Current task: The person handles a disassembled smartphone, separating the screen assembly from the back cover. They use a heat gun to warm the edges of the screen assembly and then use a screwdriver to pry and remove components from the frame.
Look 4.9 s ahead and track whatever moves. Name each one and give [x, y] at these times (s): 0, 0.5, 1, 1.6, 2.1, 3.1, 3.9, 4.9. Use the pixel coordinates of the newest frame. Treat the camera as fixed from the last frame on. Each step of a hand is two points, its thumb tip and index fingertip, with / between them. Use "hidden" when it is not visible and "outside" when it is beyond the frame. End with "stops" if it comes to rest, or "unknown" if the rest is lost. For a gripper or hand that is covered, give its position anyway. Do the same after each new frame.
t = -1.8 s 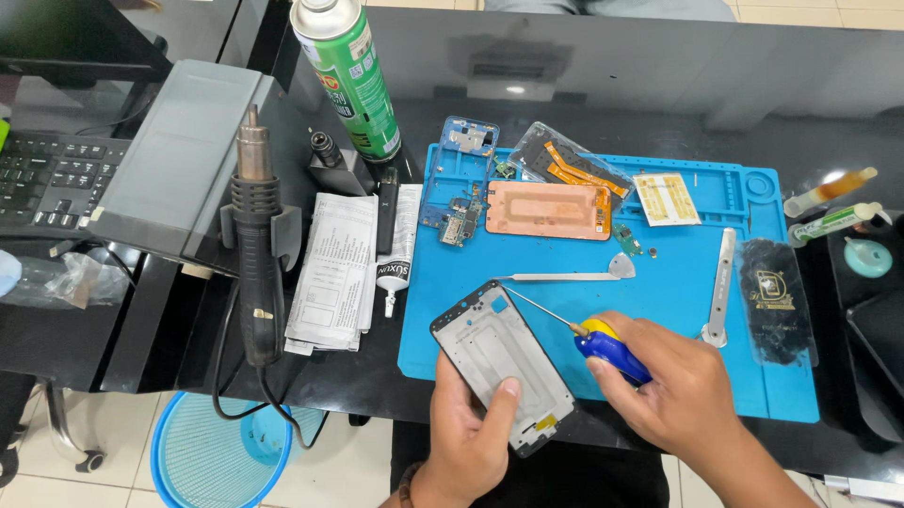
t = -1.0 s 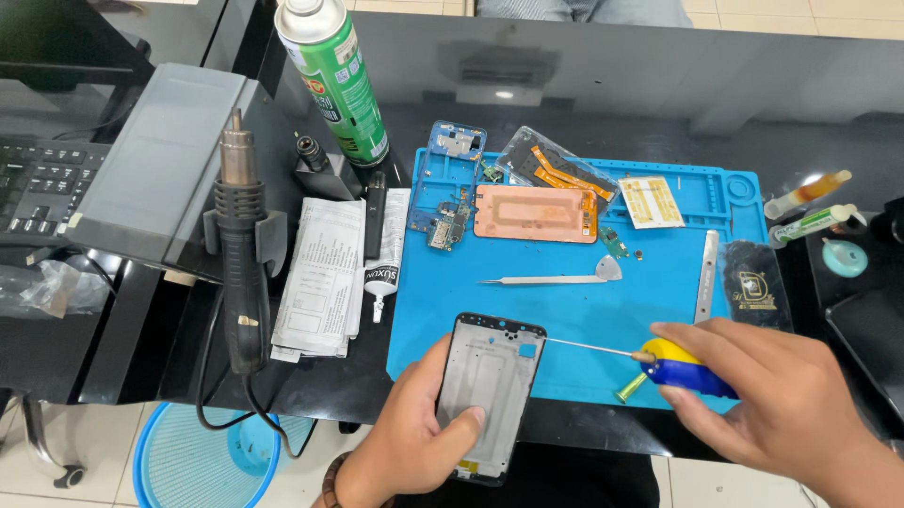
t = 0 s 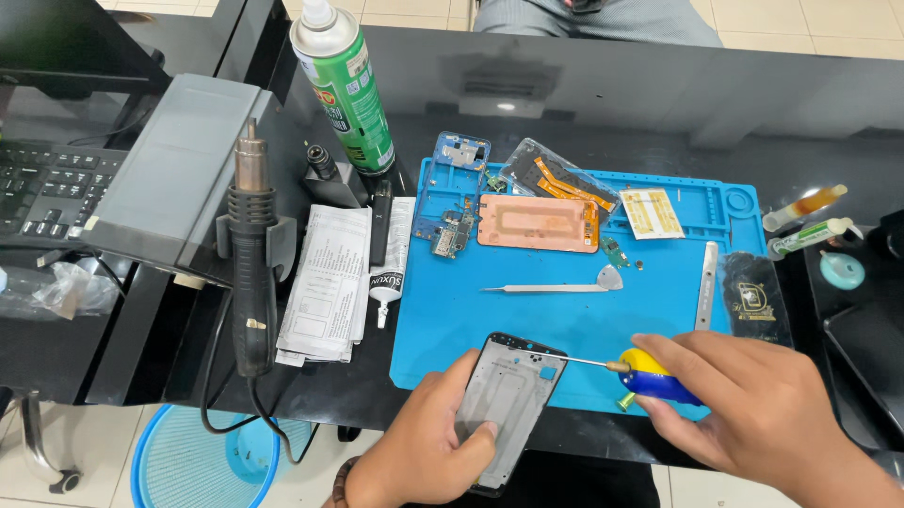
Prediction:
black and silver phone frame: [506, 409] [507, 411] [510, 416] [515, 418] [456, 342] [438, 346] [444, 348] [459, 358]
blue and yellow electric screwdriver tool: [658, 378] [662, 372] [658, 368] [604, 351] [573, 372] [648, 376] [645, 377] [624, 373]
left hand: [492, 430]/[518, 384] [493, 430]/[516, 403] [493, 438]/[514, 409] [502, 423]/[522, 343] [446, 357]/[431, 312] [428, 356]/[406, 309] [438, 358]/[430, 320] [452, 365]/[456, 337]
right hand: [646, 404]/[645, 352] [646, 397]/[652, 347] [642, 395]/[645, 349] [573, 379]/[579, 346] [548, 391]/[553, 354] [638, 396]/[641, 356] [633, 393]/[636, 355] [614, 388]/[617, 351]

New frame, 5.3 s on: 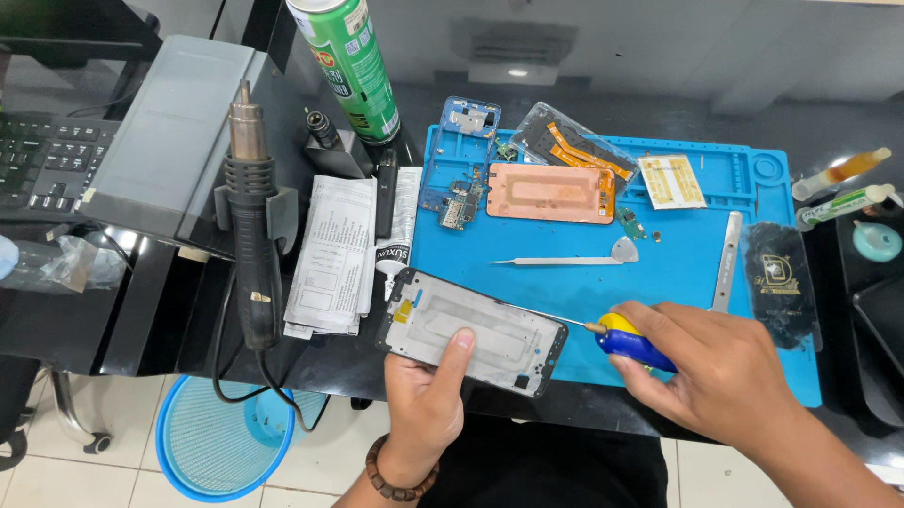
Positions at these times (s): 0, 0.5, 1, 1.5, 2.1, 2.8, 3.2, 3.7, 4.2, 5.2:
black and silver phone frame: [472, 332] [479, 336] [487, 339] [494, 342] [502, 350] [508, 371] [503, 397] [505, 421] [504, 414] [498, 427]
blue and yellow electric screwdriver tool: [633, 343] [626, 339] [618, 335] [611, 332] [601, 326] [628, 325] [663, 334] [679, 337] [702, 348] [681, 357]
left hand: [467, 341]/[475, 316] [475, 343]/[483, 322] [484, 348]/[491, 323] [494, 353]/[497, 322] [503, 357]/[508, 330] [510, 370]/[524, 350] [507, 390]/[523, 366] [512, 417]/[508, 404] [505, 413]/[485, 411] [501, 424]/[465, 416]
right hand: [621, 360]/[626, 322] [615, 356]/[618, 320] [605, 352]/[608, 314] [595, 351]/[600, 311] [587, 344]/[592, 306] [616, 342]/[618, 304] [652, 351]/[652, 311] [666, 359]/[668, 311] [685, 377]/[687, 323] [665, 386]/[669, 334]

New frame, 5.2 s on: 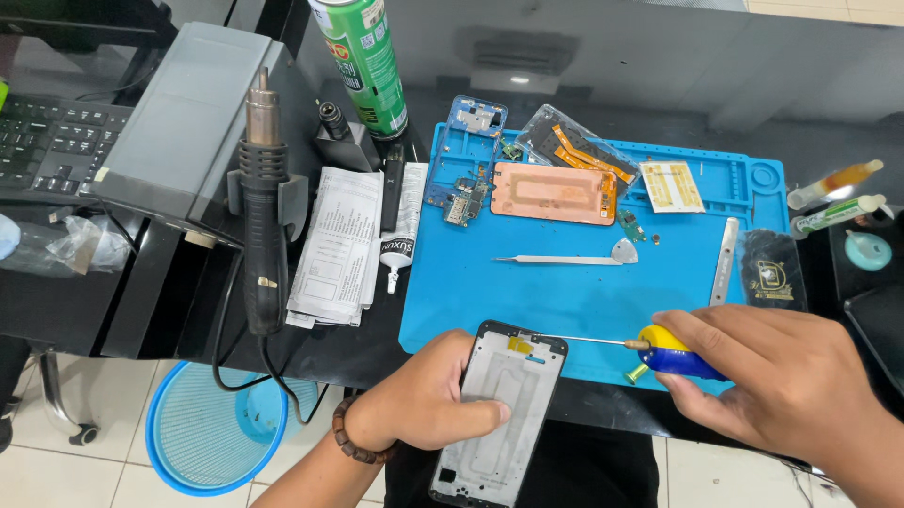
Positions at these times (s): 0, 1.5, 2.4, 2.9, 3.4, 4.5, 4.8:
black and silver phone frame: [499, 416] [516, 420] [478, 304] [454, 302] [458, 308] [486, 332] [492, 336]
blue and yellow electric screwdriver tool: [678, 354] [672, 330] [595, 325] [654, 354] [660, 352] [610, 335] [606, 332]
left hand: [501, 414]/[466, 405] [514, 426]/[494, 420] [457, 318]/[455, 267] [455, 308]/[430, 262] [461, 313]/[440, 273] [496, 336]/[500, 321] [501, 341]/[505, 324]
right hand: [662, 382]/[666, 332] [654, 353]/[647, 302] [570, 330]/[577, 302] [637, 376]/[634, 332] [637, 371]/[641, 330] [591, 356]/[595, 315] [585, 351]/[588, 311]

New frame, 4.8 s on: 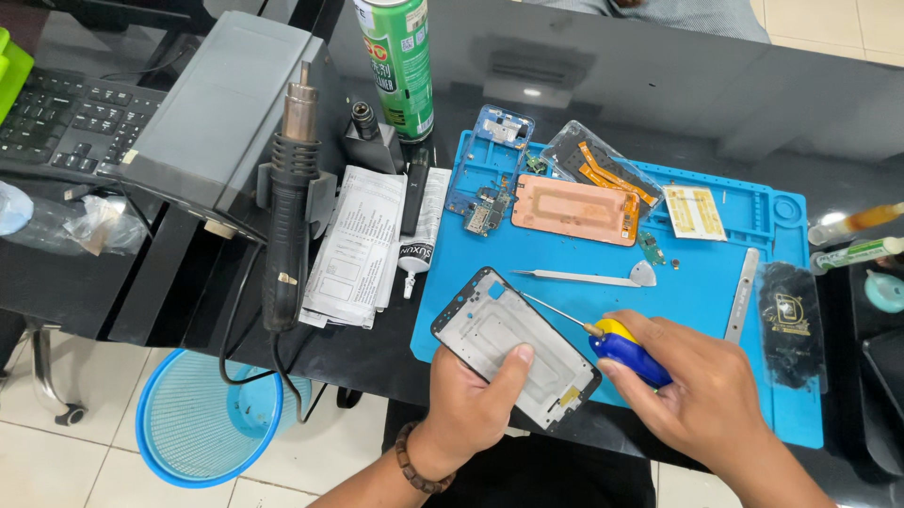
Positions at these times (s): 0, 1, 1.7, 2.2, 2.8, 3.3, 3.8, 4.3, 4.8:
black and silver phone frame: [516, 349] [509, 396] [510, 415] [520, 415] [526, 428] [514, 361] [541, 346] [554, 341] [553, 343]
blue and yellow electric screwdriver tool: [629, 353] [678, 351] [692, 370] [672, 371] [673, 354] [665, 408] [612, 461] [599, 464] [590, 481]
left hand: [525, 354]/[530, 337] [518, 400]/[533, 386] [518, 418]/[531, 402] [523, 422]/[498, 416] [528, 436]/[498, 430] [526, 382]/[512, 345] [547, 364]/[555, 328] [562, 351]/[567, 323] [598, 403]/[597, 443]
right hand: [606, 370]/[611, 330] [658, 373]/[662, 326] [672, 397]/[674, 342] [652, 399]/[651, 345] [655, 375]/[659, 325] [681, 401]/[635, 367] [626, 446]/[581, 429] [609, 449]/[568, 432] [622, 429]/[605, 416]

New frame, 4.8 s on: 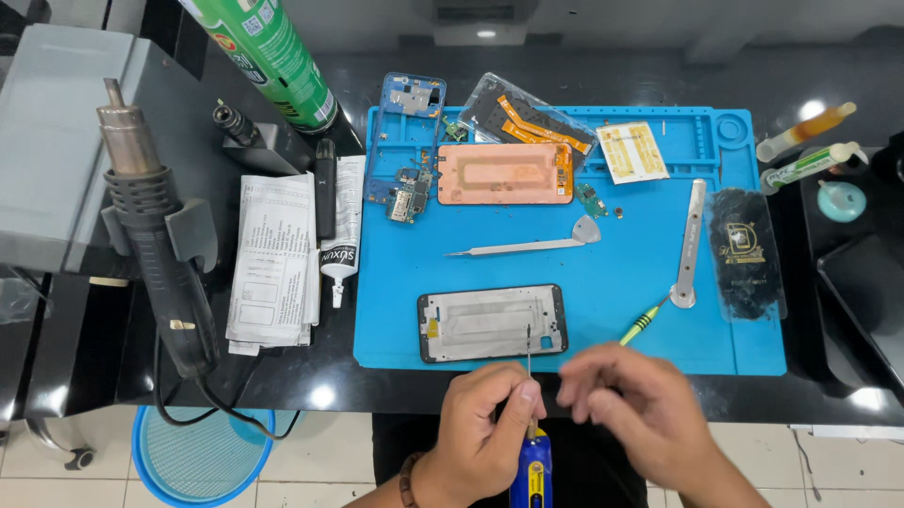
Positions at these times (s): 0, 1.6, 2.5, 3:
blue and yellow electric screwdriver tool: [533, 473] [541, 500] [606, 474] [652, 407]
left hand: [532, 390]/[541, 427] [542, 421]/[548, 455] [617, 414]/[607, 447] [506, 212]/[502, 164]
right hand: [568, 406]/[551, 394] [538, 361]/[535, 367] unknown

